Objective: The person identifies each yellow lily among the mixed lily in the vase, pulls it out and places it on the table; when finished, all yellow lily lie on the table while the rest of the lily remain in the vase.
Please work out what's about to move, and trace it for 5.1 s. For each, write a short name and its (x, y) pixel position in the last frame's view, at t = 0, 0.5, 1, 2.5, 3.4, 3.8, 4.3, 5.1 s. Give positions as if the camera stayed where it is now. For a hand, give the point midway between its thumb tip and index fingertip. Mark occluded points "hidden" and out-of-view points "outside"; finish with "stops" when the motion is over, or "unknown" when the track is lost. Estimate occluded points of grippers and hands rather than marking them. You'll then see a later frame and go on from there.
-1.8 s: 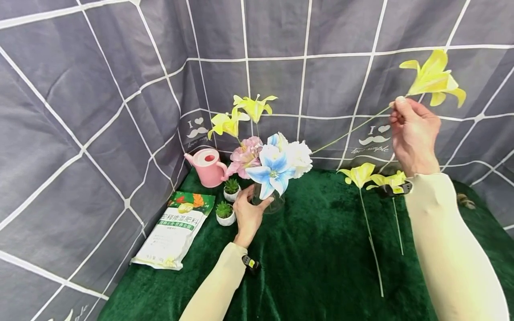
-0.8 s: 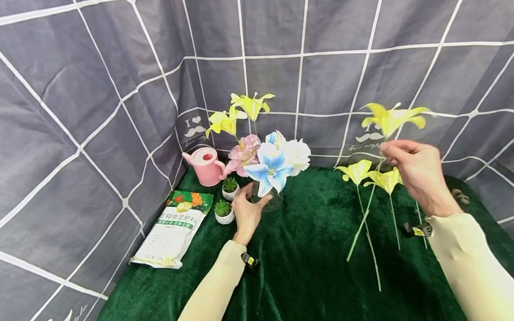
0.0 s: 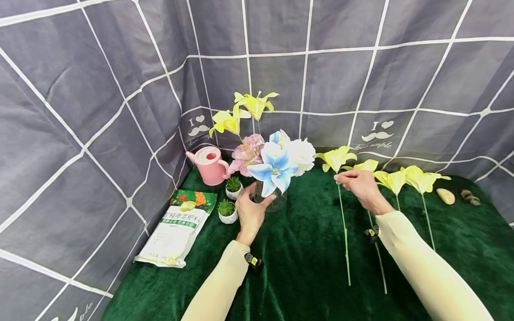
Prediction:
yellow lily: (256, 105) (256, 105) (256, 105) (256, 105) (259, 102) (277, 90) (309, 80) (365, 67)
right hand: (338, 177) (335, 184) (339, 184) (270, 123) (261, 127) (274, 118) (292, 108) (335, 89)

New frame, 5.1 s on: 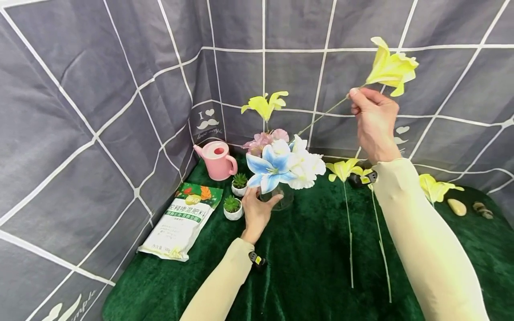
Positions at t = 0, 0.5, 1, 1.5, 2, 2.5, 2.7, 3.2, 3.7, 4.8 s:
yellow lily: (389, 69) (456, 64) outside (422, 101) (332, 148) (317, 166) stops
right hand: (355, 90) (408, 86) (468, 91) (401, 135) (332, 171) (318, 186) (316, 190) (315, 191) (326, 179) (286, 122)

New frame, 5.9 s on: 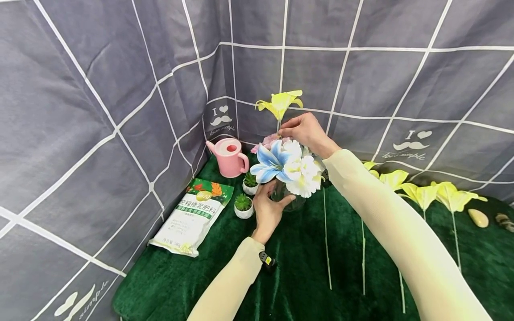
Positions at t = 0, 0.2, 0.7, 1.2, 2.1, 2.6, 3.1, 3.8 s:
yellow lily: (279, 105) (287, 101) (329, 86) (383, 74) outside outside outside (495, 228)
right hand: (283, 131) (287, 127) (315, 113) (352, 99) (494, 93) outside (513, 242) (487, 254)

